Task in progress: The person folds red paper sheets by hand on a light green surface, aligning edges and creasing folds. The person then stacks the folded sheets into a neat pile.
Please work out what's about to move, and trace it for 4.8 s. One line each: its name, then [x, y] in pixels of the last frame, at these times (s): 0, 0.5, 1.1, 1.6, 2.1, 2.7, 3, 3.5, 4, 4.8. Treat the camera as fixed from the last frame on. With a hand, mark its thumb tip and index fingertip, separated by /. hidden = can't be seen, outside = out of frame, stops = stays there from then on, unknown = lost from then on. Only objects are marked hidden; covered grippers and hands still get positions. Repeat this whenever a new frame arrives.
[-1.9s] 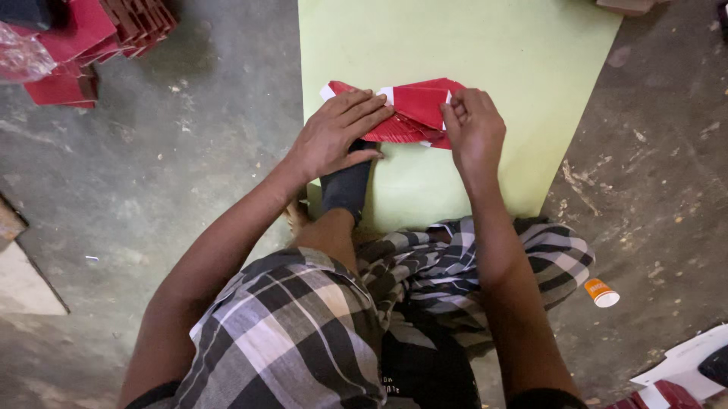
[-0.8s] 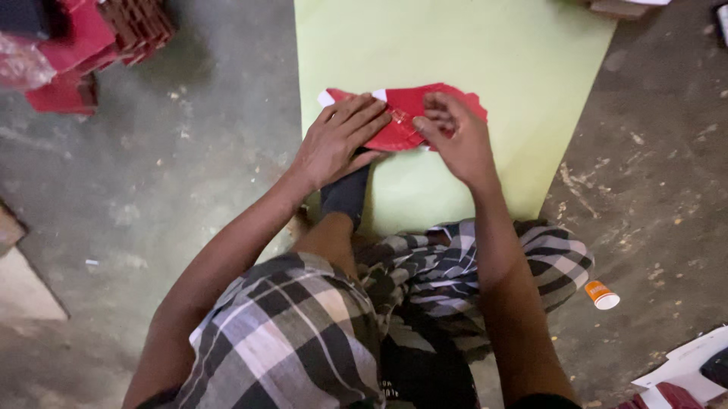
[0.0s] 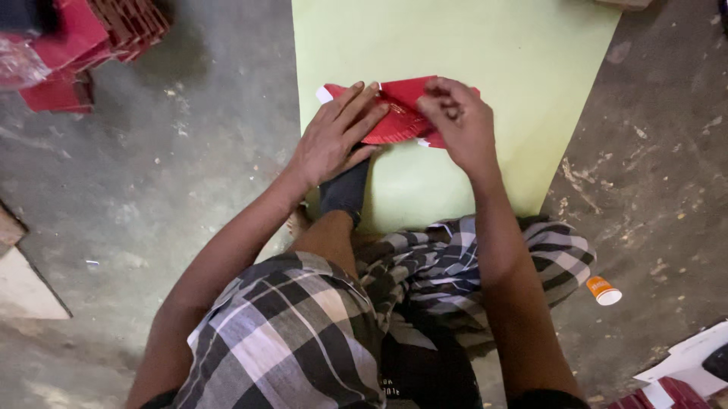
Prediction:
right hand: [426, 102]/[435, 87] [424, 103]/[437, 86] [419, 102]/[427, 83] [426, 100]/[434, 88] [425, 104]/[435, 88] [416, 100]/[427, 86] [417, 101]/[430, 83] [407, 107]/[418, 79] [414, 98]/[427, 84] [415, 99]/[425, 82]

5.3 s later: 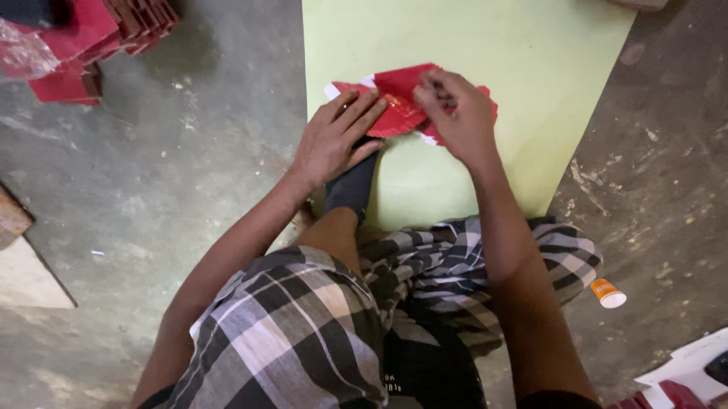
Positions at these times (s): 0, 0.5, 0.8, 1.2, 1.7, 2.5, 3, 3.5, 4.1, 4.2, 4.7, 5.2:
left hand: [380, 145]/[382, 100] [384, 147]/[385, 97] [379, 146]/[379, 100] [379, 145]/[380, 100] [378, 144]/[376, 102] [377, 142]/[378, 95] [380, 145]/[378, 96] [379, 145]/[377, 97] [378, 145]/[371, 95] stops
right hand: [421, 94]/[431, 80] [414, 98]/[423, 81] [418, 94]/[431, 75] [413, 93]/[427, 74] [418, 93]/[428, 78] [418, 90]/[426, 78] [411, 93]/[425, 74] [409, 89]/[422, 73] [406, 90]/[418, 73] [406, 89]/[419, 74] [402, 89]/[413, 70] [395, 90]/[407, 71]

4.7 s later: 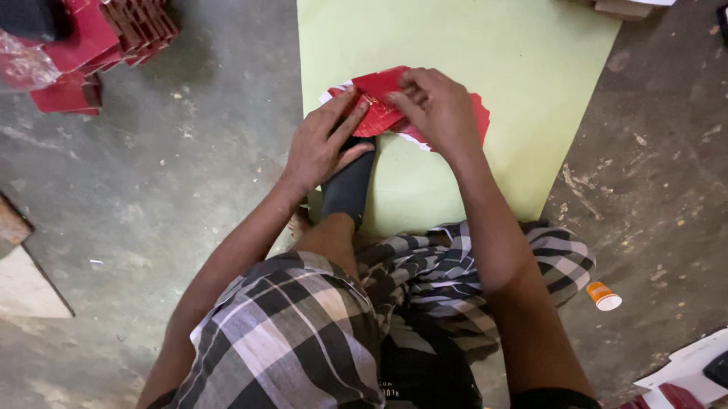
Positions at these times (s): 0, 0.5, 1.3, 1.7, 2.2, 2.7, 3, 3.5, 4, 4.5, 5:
left hand: [370, 149]/[363, 103] [371, 149]/[363, 101] [371, 147]/[359, 100] [370, 148]/[356, 100] [371, 148]/[357, 99] [371, 145]/[356, 101] [373, 147]/[357, 105] [375, 148]/[361, 108] [368, 149]/[355, 104] [355, 132]/[355, 102] [355, 133]/[357, 104]
right hand: [396, 97]/[406, 79] [389, 98]/[400, 80] [388, 88]/[396, 72] [387, 94]/[396, 77] [380, 93]/[392, 76] [381, 92]/[389, 71] [374, 95]/[385, 75] [378, 101]/[390, 76] [380, 91]/[390, 71] [384, 89]/[394, 74] [368, 101]/[380, 73]

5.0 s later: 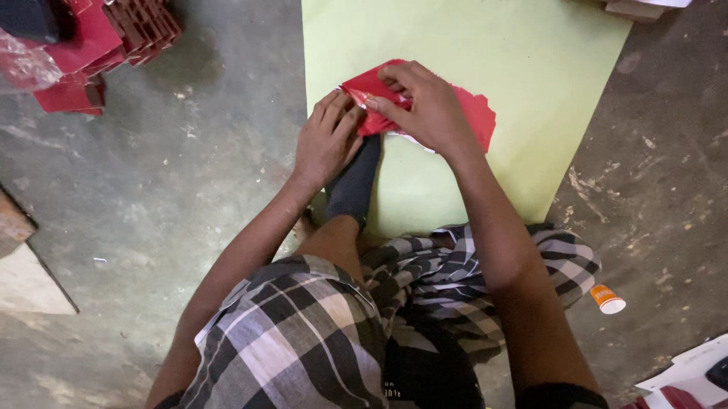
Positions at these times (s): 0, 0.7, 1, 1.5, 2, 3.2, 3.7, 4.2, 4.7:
left hand: [359, 133]/[361, 105] [355, 121]/[358, 92] [355, 125]/[355, 100] [360, 126]/[359, 95] [359, 127]/[356, 97] [356, 130]/[356, 104] [355, 123]/[354, 101] [363, 127]/[356, 86] [360, 128]/[354, 91]
right hand: [372, 101]/[384, 73] [384, 87]/[396, 72] [383, 86]/[393, 74] [381, 89]/[390, 71] [382, 92]/[392, 72] [379, 93]/[388, 70] [381, 94]/[390, 74] [387, 83]/[389, 72] [378, 87]/[387, 72]

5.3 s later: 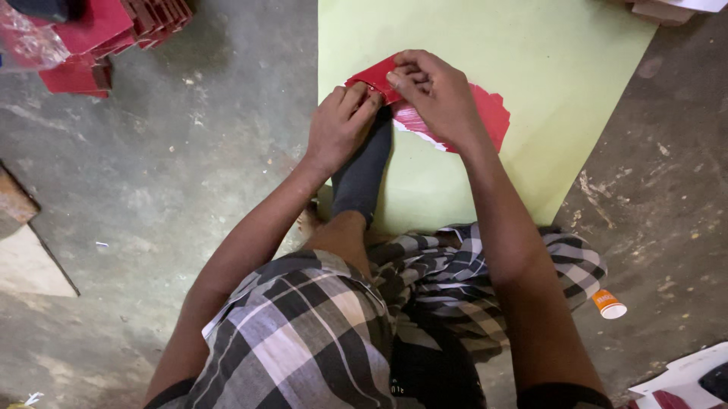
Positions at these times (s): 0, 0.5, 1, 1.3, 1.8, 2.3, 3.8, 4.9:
stack of red paper sheets: [419, 105] [421, 103] [423, 100] [421, 99] [435, 106] [431, 106] [433, 102] [405, 99]
left hand: [375, 113]/[379, 93] [375, 107]/[367, 66] [389, 105]/[389, 60] [387, 104]/[385, 55] [386, 92]/[379, 57] [368, 105]/[363, 76] [394, 99]/[372, 52] [389, 110]/[400, 70]
right hand: [393, 78]/[396, 61] [397, 85]/[395, 64] [411, 113]/[402, 85] [395, 133]/[402, 119] [406, 64]/[398, 67] [381, 56]/[370, 71] [481, 130]/[512, 123] [463, 83]/[437, 40]

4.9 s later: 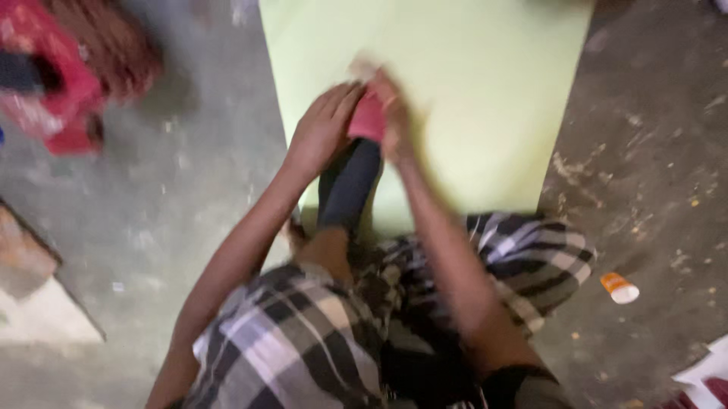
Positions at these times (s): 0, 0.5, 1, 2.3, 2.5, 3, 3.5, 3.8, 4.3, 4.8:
stack of red paper sheets: [367, 114] [416, 131] [403, 164] [383, 117] [370, 119] [388, 115] [389, 119] [389, 120] [402, 100] [394, 105]
left hand: [357, 126]/[358, 88] [414, 157]/[413, 137] [398, 166]/[407, 162] [370, 102]/[376, 93] [361, 100]/[367, 91] [364, 102]/[374, 97] [391, 148]/[380, 103] [382, 132]/[379, 92] [402, 111]/[391, 97] [399, 102]/[385, 87]
right hand: [415, 91]/[389, 55] [444, 105]/[433, 96] [434, 153]/[468, 116] [408, 127]/[457, 87] [376, 152]/[397, 99] [400, 142]/[449, 88] [444, 138]/[445, 71] [444, 128]/[414, 74] [494, 45]/[457, 60] [422, 61]/[439, 19]

